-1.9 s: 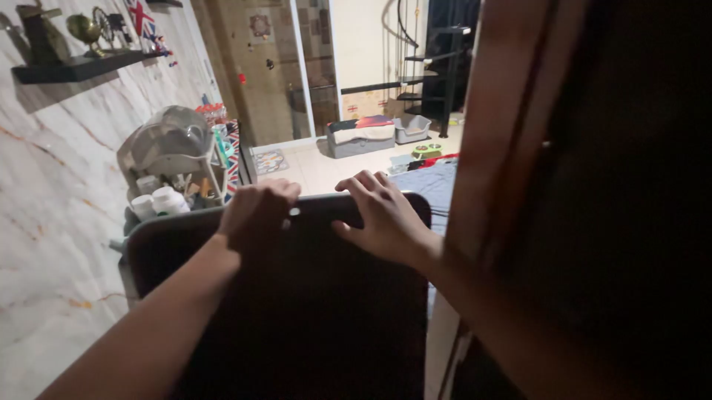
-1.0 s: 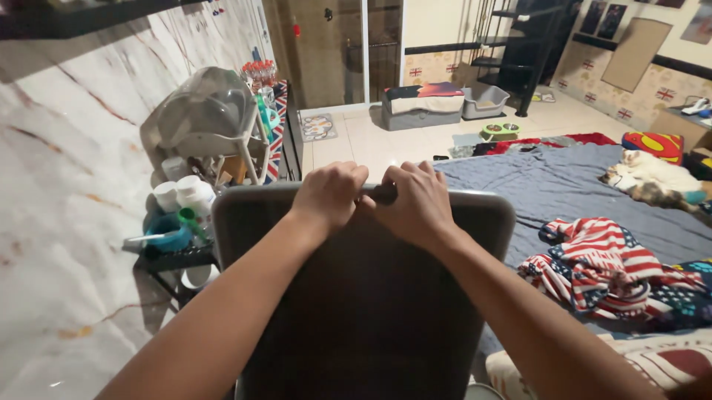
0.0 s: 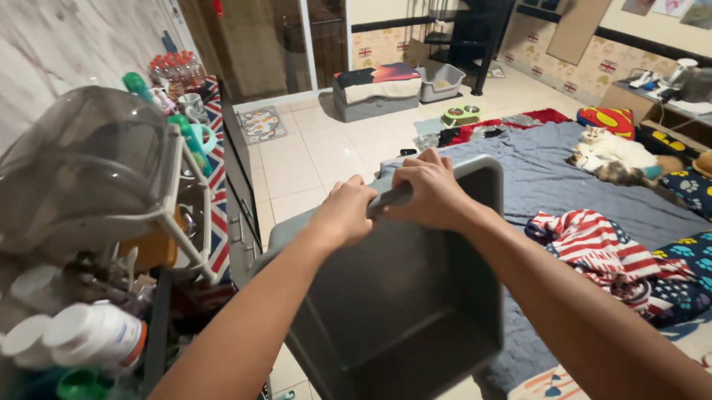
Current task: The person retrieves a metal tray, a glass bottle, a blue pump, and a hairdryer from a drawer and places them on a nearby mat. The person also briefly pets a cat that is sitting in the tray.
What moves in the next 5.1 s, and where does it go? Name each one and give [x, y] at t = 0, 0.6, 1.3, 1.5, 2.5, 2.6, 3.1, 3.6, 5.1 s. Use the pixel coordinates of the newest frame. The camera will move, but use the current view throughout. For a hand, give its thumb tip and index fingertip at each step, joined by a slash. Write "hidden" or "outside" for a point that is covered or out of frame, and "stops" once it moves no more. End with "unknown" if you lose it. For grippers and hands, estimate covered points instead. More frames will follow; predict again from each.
gray rectangular tray: [389, 294] [400, 198] [404, 156] [393, 150] [366, 156] [365, 153] [364, 140] [368, 131] [334, 128]
left hand: [369, 220]/[375, 210] [387, 151]/[384, 144] [374, 99]/[364, 95] [334, 100]/[330, 103] [279, 165]/[274, 175] [278, 163]/[258, 170] [284, 152]/[273, 171] [292, 120]/[274, 140] [261, 128]/[256, 145]
right hand: [379, 216]/[398, 193] [416, 146]/[420, 101] [480, 179]/[489, 177] [492, 181]/[509, 191] [443, 117]/[446, 130] [441, 111]/[445, 124] [436, 98]/[443, 112] [433, 106]/[441, 119] [406, 102]/[412, 112]

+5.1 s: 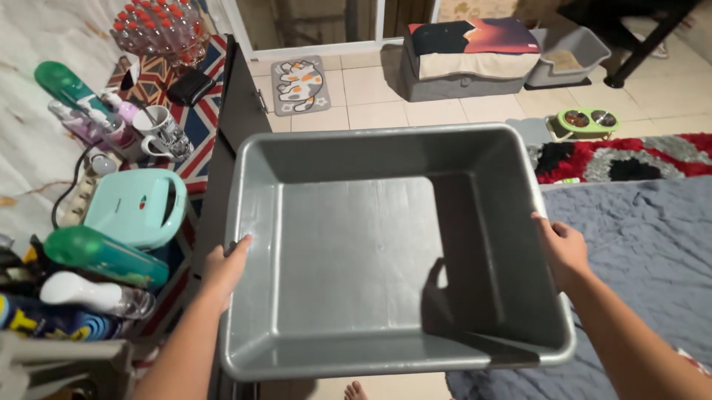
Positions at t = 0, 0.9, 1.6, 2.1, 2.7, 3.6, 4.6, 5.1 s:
gray rectangular tray: [384, 251] [362, 250] [371, 251] [369, 253] [379, 251] [364, 255] [361, 261] [361, 260]
left hand: [248, 237]/[240, 253] [233, 226]/[224, 237] [245, 224]/[230, 238] [251, 234]/[251, 249] [281, 241]/[279, 253] [295, 251]/[289, 262] [312, 265]/[294, 251] [347, 319]/[339, 310]
right hand: [537, 217]/[544, 242] [514, 224]/[517, 247] [518, 228]/[523, 247] [498, 238]/[502, 255] [482, 234]/[484, 243] [438, 238]/[441, 246] [420, 252]/[434, 238] [398, 306]/[406, 298]

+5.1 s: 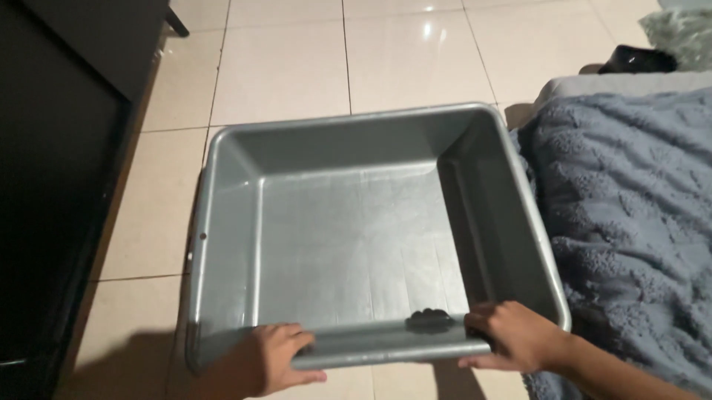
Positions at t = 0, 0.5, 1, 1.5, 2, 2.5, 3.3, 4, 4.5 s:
gray rectangular tray: [365, 239] [352, 221] [339, 220] [343, 222] [338, 141] stops
left hand: [324, 381]/[309, 350] [310, 341]/[297, 303] [302, 331]/[282, 285] [303, 301]/[281, 270] [295, 293]/[271, 266] [226, 278]/[187, 247] [228, 268]/[191, 244] outside unknown
right hand: [458, 366]/[473, 336] [447, 327]/[459, 304] [440, 318]/[457, 293] [441, 317]/[462, 292] [444, 309]/[456, 282] [468, 251]/[499, 205] [474, 234]/[499, 197] [493, 107]/[489, 27] unknown

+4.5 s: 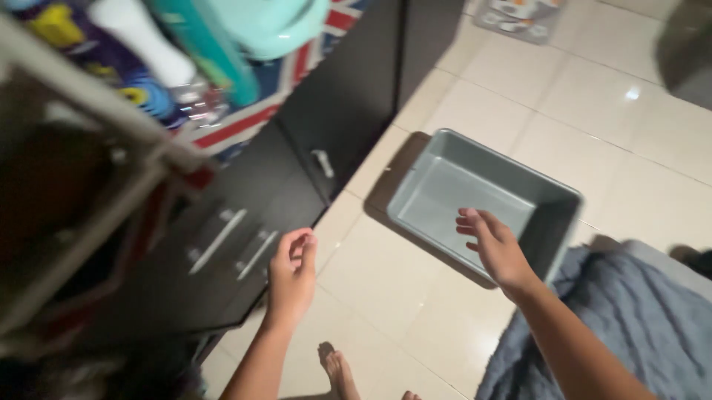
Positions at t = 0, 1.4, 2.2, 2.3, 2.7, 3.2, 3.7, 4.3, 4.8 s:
black drawer with white interior and metal handle: [211, 233] [227, 219] [226, 226] [226, 227] [218, 238] [213, 257] [208, 274] [210, 275] [195, 256]
left hand: [311, 239]/[308, 231] [223, 228]/[238, 239] [234, 237]/[246, 251] [236, 242]/[249, 254] [252, 301]/[259, 308] [164, 321]/[177, 320] [196, 270]/[188, 232] [191, 236]/[187, 186] [187, 238]/[188, 183]
right hand: [470, 209]/[459, 213] [229, 204]/[244, 208] [243, 215]/[248, 222] [248, 219]/[252, 226] [268, 237]/[264, 245] [281, 260]/[275, 270] [294, 275]/[286, 283] [298, 279]/[292, 286] [330, 275]/[319, 272]

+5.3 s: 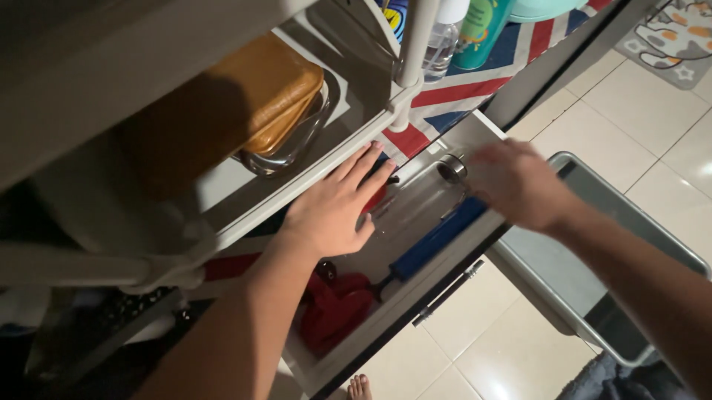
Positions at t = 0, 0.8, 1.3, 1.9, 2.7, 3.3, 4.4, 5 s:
clear glass bottle with metal spout and flip cap: [414, 200] [415, 202] [416, 199] [412, 196] [449, 189] outside hidden hidden
left hand: [365, 216]/[389, 163] [362, 214]/[388, 161] [361, 215]/[388, 164] [364, 218]/[384, 165] [392, 249]/[387, 169] [406, 221]/[378, 193] unknown
right hand: [476, 186]/[468, 170] [438, 211]/[413, 168] [442, 207]/[412, 178] [443, 209]/[409, 173] [473, 202]/[453, 157] [536, 184]/[622, 64] unknown

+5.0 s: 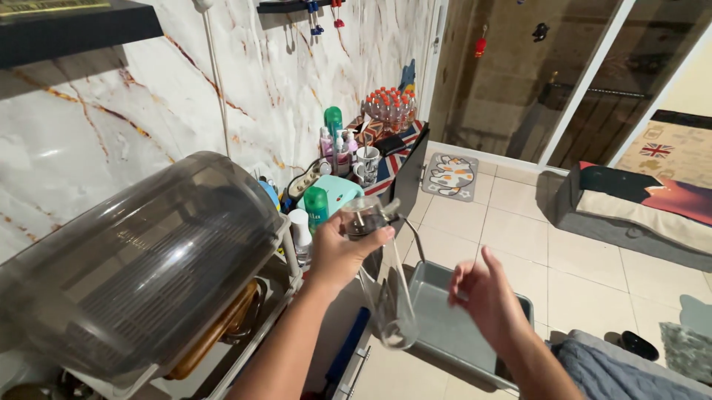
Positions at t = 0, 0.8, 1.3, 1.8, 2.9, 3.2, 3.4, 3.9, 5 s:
clear glass bottle with metal spout and flip cap: [380, 272] [398, 303] [396, 312] [405, 314] [461, 307] [473, 305] [477, 303] [472, 303] [439, 297]
left hand: [388, 231]/[375, 222] [432, 275]/[410, 248] [430, 271]/[409, 250] [442, 274]/[419, 252] [498, 261]/[470, 243] [508, 259]/[479, 240] [512, 258]/[484, 240] [501, 257]/[476, 241] [463, 321]/[430, 290]
right hand: [484, 250]/[460, 281] [446, 227]/[459, 268] [444, 238]/[456, 266] [450, 242]/[462, 267] [497, 234]/[509, 259] [508, 234]/[514, 256] [514, 231]/[518, 254] [507, 231]/[514, 255] [478, 227]/[469, 255]

